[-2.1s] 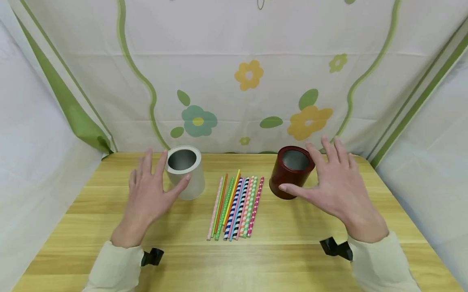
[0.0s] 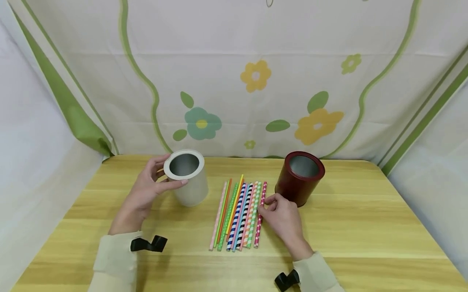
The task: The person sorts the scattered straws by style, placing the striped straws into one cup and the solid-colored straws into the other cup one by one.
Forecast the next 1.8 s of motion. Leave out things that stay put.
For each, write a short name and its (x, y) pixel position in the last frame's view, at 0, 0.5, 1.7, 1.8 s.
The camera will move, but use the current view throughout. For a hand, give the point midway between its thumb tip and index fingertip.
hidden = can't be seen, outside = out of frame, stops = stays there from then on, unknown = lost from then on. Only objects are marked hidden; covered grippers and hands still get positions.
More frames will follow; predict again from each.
magenta polka-dot straw: (261, 214) (265, 214) (265, 180) (263, 175)
right hand: (262, 208) (264, 208) (268, 177) (265, 171)

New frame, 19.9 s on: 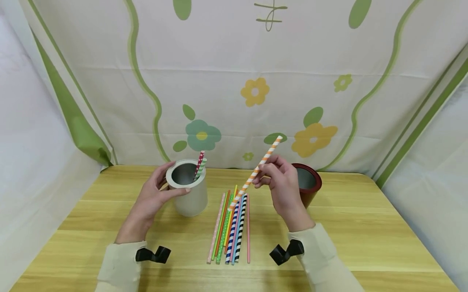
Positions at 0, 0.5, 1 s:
orange and white striped straw: (255, 173) (246, 151) (219, 151)
right hand: (263, 167) (254, 142) (224, 145)

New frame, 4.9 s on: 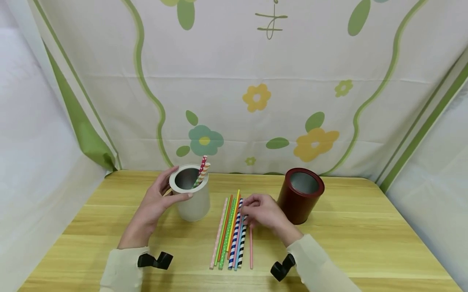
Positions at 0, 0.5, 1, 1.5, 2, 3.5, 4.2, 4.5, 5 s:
black and white striped straw: (244, 234) (244, 233) (244, 232) (244, 232) (247, 231) (242, 209) (244, 186) (238, 174) (228, 158)
right hand: (240, 210) (245, 212) (246, 213) (246, 212) (246, 212) (247, 187) (251, 163) (249, 152) (244, 143)

